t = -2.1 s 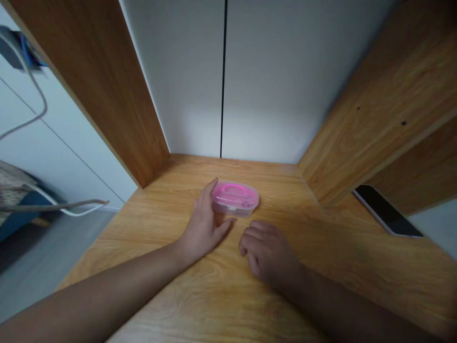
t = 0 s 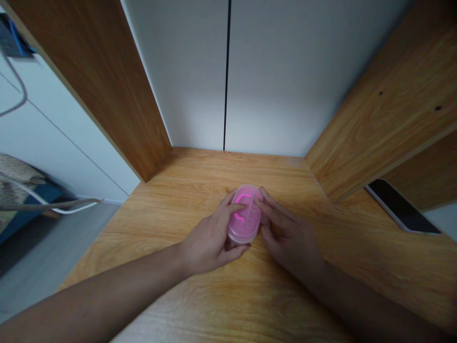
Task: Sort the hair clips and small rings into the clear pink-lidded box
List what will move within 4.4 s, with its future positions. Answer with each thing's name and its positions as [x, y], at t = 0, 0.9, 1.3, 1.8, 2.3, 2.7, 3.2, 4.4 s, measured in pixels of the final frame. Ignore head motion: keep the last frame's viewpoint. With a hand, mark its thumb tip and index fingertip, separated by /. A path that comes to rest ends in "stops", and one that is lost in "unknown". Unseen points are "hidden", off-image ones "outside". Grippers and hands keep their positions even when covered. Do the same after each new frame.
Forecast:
clear plastic box with pink handle: [245, 215] [246, 206] [245, 206] [245, 207] [247, 208] [248, 208] [247, 208] [247, 204]
pink oval tray: [245, 213] [245, 202] stops
left hand: [248, 249]/[247, 206] [241, 229]/[229, 186] [241, 225]/[227, 186] [238, 220]/[229, 189] [240, 221]/[229, 188] [242, 223]/[229, 186] [241, 221]/[227, 182] [239, 221]/[221, 181]
right hand: [265, 222]/[253, 199] [265, 212]/[272, 193] [260, 215]/[261, 200] [259, 217]/[261, 204] [260, 217]/[264, 202] [265, 213]/[269, 196] [269, 208]/[286, 187] [253, 217]/[264, 189]

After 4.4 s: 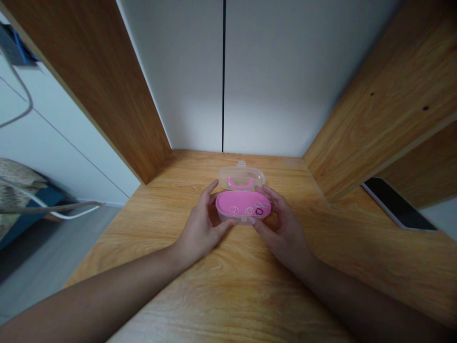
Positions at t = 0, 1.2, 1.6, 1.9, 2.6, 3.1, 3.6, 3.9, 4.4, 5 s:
pink oval tray: [243, 204] [247, 200] [248, 201] [243, 208] [220, 206] [186, 180] [190, 196] [190, 195] [191, 195] [192, 178]
small dark ring: [259, 212] [262, 209] [264, 211] [259, 219] [237, 211] [199, 184] [203, 201] [204, 195] [205, 199] [205, 199]
small thin metal ring: hidden hidden hidden hidden hidden hidden hidden hidden [202, 214] [195, 250]
left hand: [237, 221]/[218, 182] [237, 220]/[226, 186] [222, 215]/[224, 188] [209, 204]/[221, 198] [203, 197]/[202, 208] [174, 174]/[168, 182] [179, 193]/[172, 197] [184, 203]/[180, 201] [185, 207]/[184, 209] [190, 183]/[177, 192]
right hand: [251, 216]/[261, 188] [257, 213]/[268, 191] [259, 216]/[273, 193] [256, 225]/[271, 200] [246, 234]/[254, 202] [254, 227]/[256, 203] [257, 228]/[255, 206] unknown

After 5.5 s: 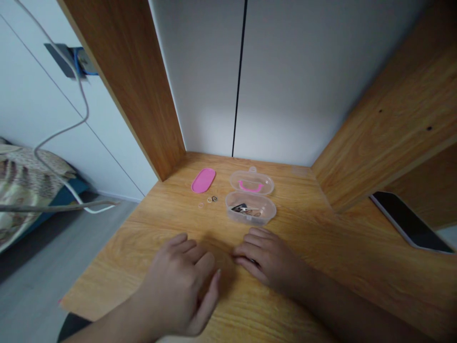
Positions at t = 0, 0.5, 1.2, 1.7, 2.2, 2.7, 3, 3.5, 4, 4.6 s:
pink oval tray: [204, 180] [204, 180] [204, 180] [204, 180] [204, 180] [204, 180] [204, 180] [204, 180] [203, 179] [178, 175]
small dark ring: [214, 198] [214, 198] [214, 198] [214, 198] [214, 198] [214, 198] [214, 198] [210, 206] [205, 213] [205, 213]
small thin metal ring: hidden hidden [200, 277] [237, 270] hidden hidden hidden hidden hidden hidden
small thin metal ring: [228, 229] [228, 229] [228, 229] [228, 229] [266, 271] hidden hidden hidden hidden hidden
left hand: [213, 269]/[204, 277] [186, 287]/[179, 290] [191, 278]/[194, 288] [233, 269]/[239, 276] [264, 267]/[267, 270] [211, 213]/[212, 215] [213, 200]/[216, 198] [212, 214]/[210, 216] [204, 188]/[200, 178] [185, 178]/[179, 171]
right hand: [236, 260]/[236, 259] [235, 264]/[235, 259] [262, 278]/[240, 262] [259, 237]/[254, 237] [276, 229]/[273, 230] [276, 225]/[272, 224] [275, 224]/[270, 223] [272, 224]/[269, 225] [268, 218]/[269, 203] [258, 214]/[267, 194]

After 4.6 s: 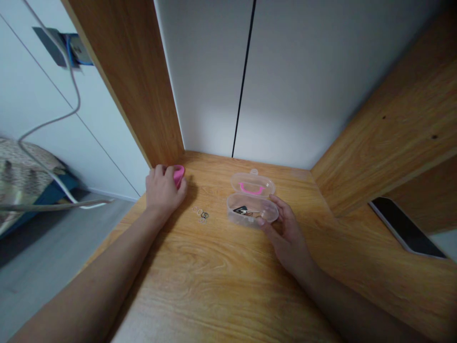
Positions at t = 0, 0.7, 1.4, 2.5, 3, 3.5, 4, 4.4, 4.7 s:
clear plastic box with pink handle: [252, 205] [248, 210] [249, 210] [251, 213] [251, 203] [244, 198] [241, 198] [242, 193] [242, 193]
white hair clip: hidden [248, 214] hidden [245, 233] [236, 250] stops
left hand: [185, 178]/[177, 171] [228, 216]/[234, 198] [229, 228]/[237, 200] [230, 233]/[237, 204] [227, 219]/[235, 193] [223, 207]/[227, 190] [223, 207]/[227, 189] [218, 200]/[221, 185] [229, 221]/[235, 213]
right hand: [260, 218]/[269, 198] [259, 225]/[271, 195] [269, 228]/[271, 211] [271, 227]/[279, 223] [271, 230]/[276, 214] unknown

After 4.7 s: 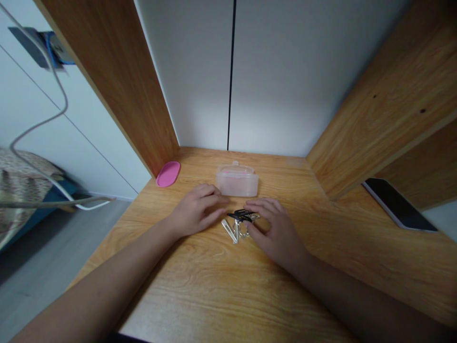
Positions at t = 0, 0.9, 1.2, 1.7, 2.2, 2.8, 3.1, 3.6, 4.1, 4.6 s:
black snap hair clip: [240, 217] [236, 218] [239, 218] [238, 217] [237, 207] [240, 210] [226, 202] [235, 200] [243, 201] [228, 190]
black snap hair clip: [244, 212] [250, 217] [249, 216] [250, 214] [264, 208] [259, 216] [249, 216] [256, 205] [266, 210] [256, 195]
left hand: [225, 210]/[231, 202] [233, 222]/[231, 219] [232, 218]/[229, 217] [228, 214]/[229, 218] [225, 206]/[232, 204] [228, 211]/[232, 207] [231, 210]/[228, 212] [240, 212]/[239, 214] [236, 208]/[236, 209] [233, 204]/[229, 202]
right hand: [247, 220]/[243, 209] [247, 221]/[242, 218] [250, 220]/[243, 209] [251, 215]/[245, 214] [258, 210]/[255, 203] [251, 220]/[247, 202] [249, 220]/[241, 215] [251, 211]/[251, 209] [252, 210]/[250, 207] [252, 209]/[251, 203]

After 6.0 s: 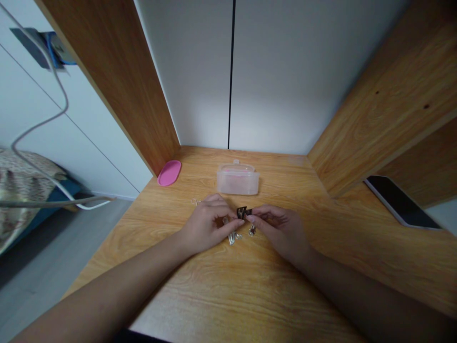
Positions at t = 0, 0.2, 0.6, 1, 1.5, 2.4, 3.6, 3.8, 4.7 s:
black snap hair clip: [241, 212] [241, 217] [240, 211] [236, 205] [226, 190] [217, 181] [234, 192] stops
black snap hair clip: [247, 212] [243, 217] [242, 212] [238, 205] [226, 191] [218, 182] [235, 192] stops
left hand: [243, 223]/[239, 225] [245, 229]/[239, 230] [242, 223]/[235, 226] [236, 214]/[233, 218] [225, 199]/[225, 202] [217, 190]/[217, 192] [221, 191]/[223, 189] [222, 191]/[224, 188] [224, 234]/[240, 231]
right hand: [248, 218]/[248, 216] [247, 222]/[246, 221] [246, 221]/[246, 227] [249, 217]/[246, 209] [252, 213]/[261, 180] [256, 213]/[254, 192] [255, 214]/[252, 192] [255, 213]/[253, 190] [258, 222]/[248, 224]

